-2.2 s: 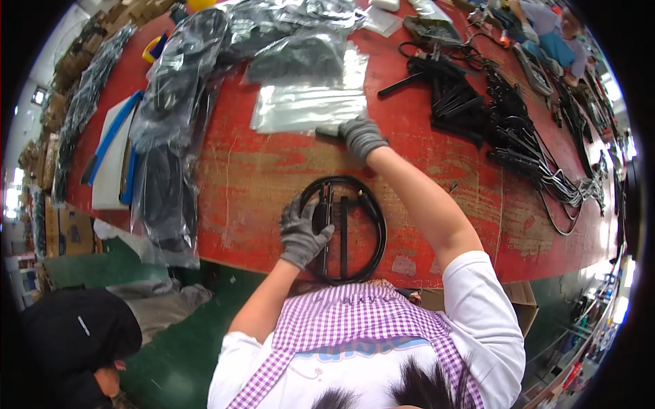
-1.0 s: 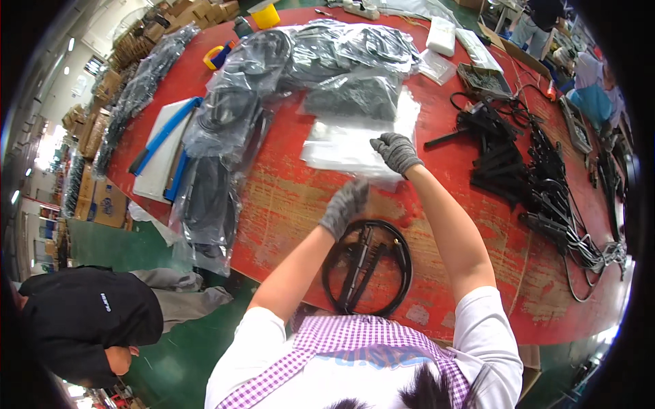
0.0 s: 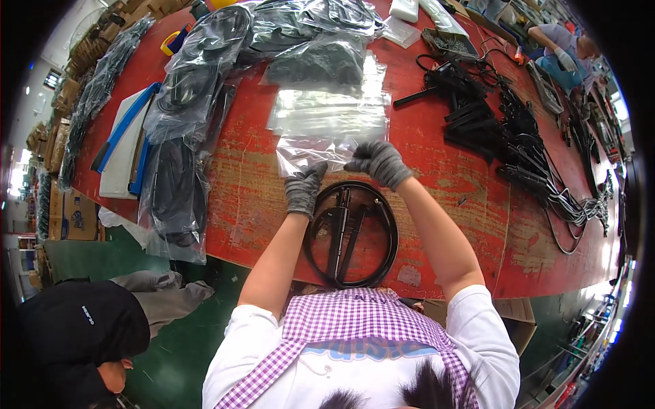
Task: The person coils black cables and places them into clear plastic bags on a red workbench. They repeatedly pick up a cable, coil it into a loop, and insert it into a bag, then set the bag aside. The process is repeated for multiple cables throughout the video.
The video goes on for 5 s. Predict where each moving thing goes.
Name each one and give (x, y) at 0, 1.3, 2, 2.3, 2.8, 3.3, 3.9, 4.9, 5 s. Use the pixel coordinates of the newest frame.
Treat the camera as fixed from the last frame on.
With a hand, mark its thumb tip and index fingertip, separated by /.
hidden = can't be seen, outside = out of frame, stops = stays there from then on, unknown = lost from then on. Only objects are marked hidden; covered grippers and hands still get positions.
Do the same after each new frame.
black cable with electrode holder: (350, 235) (350, 235) (373, 239) (416, 245) (337, 19) hidden hidden hidden hidden
black wire brush hammer: (353, 240) (353, 240) (357, 247) (402, 245) hidden hidden hidden hidden hidden
clear plastic bag: (333, 138) (357, 139) (358, 223) (393, 220) (333, 17) hidden hidden hidden hidden
black cable with electrode holder: hidden hidden hidden hidden (563, 201) (563, 201) (541, 210) (516, 257) (517, 252)
left hand: (323, 165)/(322, 167) (308, 165)/(312, 149) (297, 271)/(303, 261) (272, 180)/(282, 168) (235, 27)/(232, 26) (342, 213)/(344, 210) (376, 207)/(377, 203) (331, 199)/(334, 204) (343, 204)/(344, 207)
right hand: (348, 167)/(354, 160) (396, 180)/(393, 174) (404, 274)/(394, 258) (477, 195)/(464, 174) (398, 50)/(397, 50) (492, 203)/(493, 195) (487, 209)/(488, 208) (400, 255)/(411, 248) (390, 250)/(403, 241)

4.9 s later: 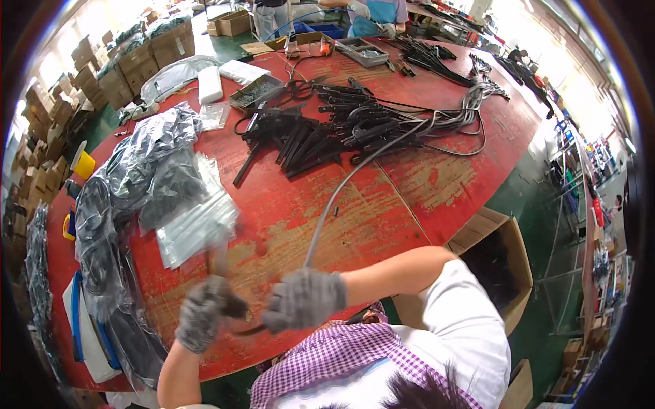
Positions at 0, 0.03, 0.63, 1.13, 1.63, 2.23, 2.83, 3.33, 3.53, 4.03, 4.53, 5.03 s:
black cable with electrode holder: (310, 261) (300, 261) (209, 286) (233, 244) (266, 291) (273, 289) (273, 300) stops
black wire brush hammer: hidden hidden hidden hidden hidden hidden (300, 156) (277, 277) (277, 295) (279, 303) stops
left hand: (209, 301)/(214, 302) (219, 298)/(222, 299) (147, 246)/(161, 249) (235, 239)/(239, 226) (322, 320)/(309, 316) (269, 284)/(240, 270) (260, 303)/(235, 291) (262, 303)/(237, 290) (263, 302)/(238, 289) (235, 299)/(223, 291) (226, 279)/(224, 276) (220, 247)/(215, 250)
right hand: (283, 303)/(292, 291) (268, 307)/(276, 293) (293, 249)/(299, 239) (268, 178)/(245, 206) (286, 250)/(289, 236) (296, 268)/(285, 253) (300, 150)/(296, 148) (296, 299)/(291, 299) (297, 324)/(285, 321) (215, 227)/(215, 220) (214, 230)/(218, 223) (204, 223)/(213, 220)

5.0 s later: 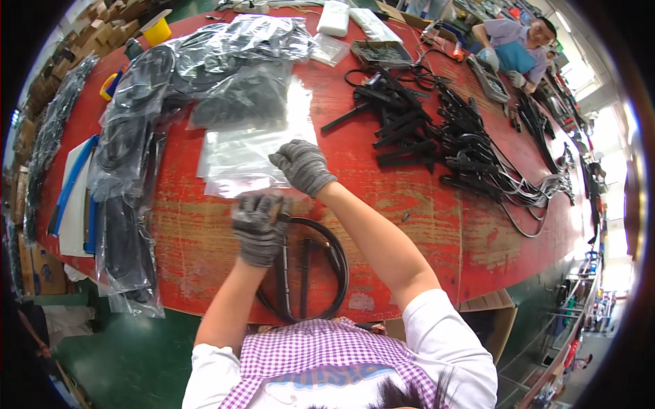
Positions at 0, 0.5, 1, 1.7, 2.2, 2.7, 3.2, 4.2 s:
black cable with electrode holder: (301, 271) (301, 271) (301, 271) (298, 279) (286, 215) (286, 26) hidden hidden
black wire brush hammer: (306, 276) (306, 276) (306, 276) (308, 251) (310, 222) hidden hidden hidden
clear plastic bag: (256, 167) (272, 164) (299, 200) (275, 270) (256, 185) (247, 39) stops
black cable with electrode holder: hidden hidden hidden hidden hidden hidden (527, 199) (481, 190)
left hand: (281, 195)/(272, 194) (237, 194)/(233, 187) (244, 246)/(255, 227) (261, 312)/(266, 301) (156, 138)/(165, 132) (219, 194)/(219, 187) (328, 260)/(330, 256) (319, 264)/(323, 253)
right hand: (272, 157)/(282, 158) (279, 196)/(279, 178) (340, 265)/(330, 249) (345, 317)/(330, 304) (360, 101)/(352, 106) (373, 171)/(378, 143) (442, 237)/(448, 228) (475, 183)/(480, 172)

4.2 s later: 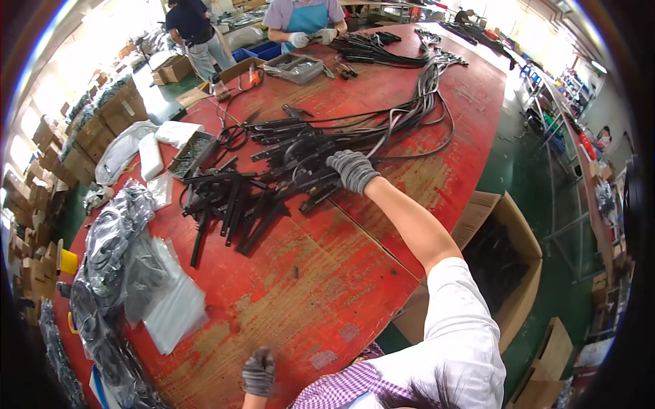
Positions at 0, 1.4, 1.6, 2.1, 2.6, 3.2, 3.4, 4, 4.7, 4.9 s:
black cable with electrode holder: (353, 172) (234, 371) (248, 380) (151, 357) (218, 384) (213, 375) (233, 361) (248, 355) (257, 368) (255, 372)
left hand: (271, 354)/(266, 345) outside (214, 398)/(220, 401) (125, 395)/(138, 397) (180, 365)/(196, 374) (213, 368)/(217, 384) (257, 361)/(237, 357) (225, 354)/(201, 352) (250, 369)/(223, 360) (249, 371)/(222, 363)
right hand: (335, 178)/(330, 166) (294, 338)/(304, 325) (239, 400)/(243, 387) (284, 282)/(288, 274) (239, 336)/(247, 333) (222, 323)/(232, 344) (243, 293)/(227, 321) (267, 331)/(250, 321) (268, 344)/(251, 332) (246, 294)/(246, 289)

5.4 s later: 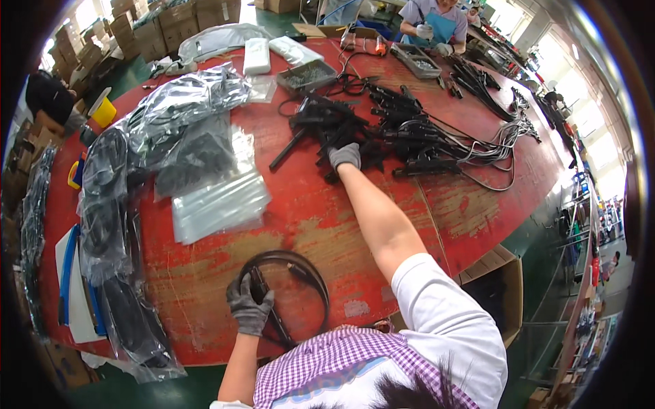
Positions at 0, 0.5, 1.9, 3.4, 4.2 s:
black cable with electrode holder: (283, 299) (289, 293) (163, 126) stops
black wire brush hammer: (343, 153) (332, 149) (290, 311) stops
clear plastic bag: (220, 208) (220, 208) (225, 209) (219, 212) (256, 261)
left hand: (271, 295)/(248, 277) (273, 293)/(248, 274) (233, 271)/(233, 269) (213, 244)/(209, 239) (234, 319)/(230, 309)
right hand: (329, 147)/(351, 147) (333, 141)/(336, 155) (230, 210)/(236, 203) (260, 215)/(258, 202) (311, 307)/(301, 302)

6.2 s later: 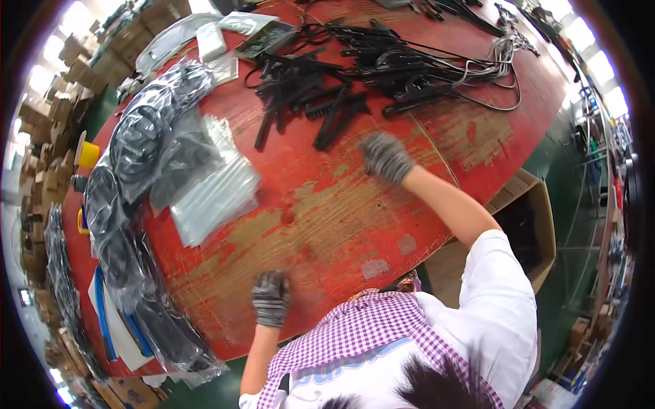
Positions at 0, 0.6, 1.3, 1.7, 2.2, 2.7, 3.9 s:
black cable with electrode holder: (445, 94) (422, 156) (319, 197) (313, 273) (232, 257) (288, 279) (298, 256)
left hand: (279, 281)/(276, 274) (309, 218)/(308, 210) (154, 296)/(161, 301) (242, 275)/(257, 295) (152, 290)/(169, 301) (237, 243)/(257, 263) (267, 244)/(238, 235)
right hand: (366, 157)/(364, 153) (384, 195)/(384, 191) (380, 165)/(388, 160) (278, 298)/(284, 276) (351, 219)/(354, 212) (314, 199)/(329, 214) (315, 213)/(306, 200)

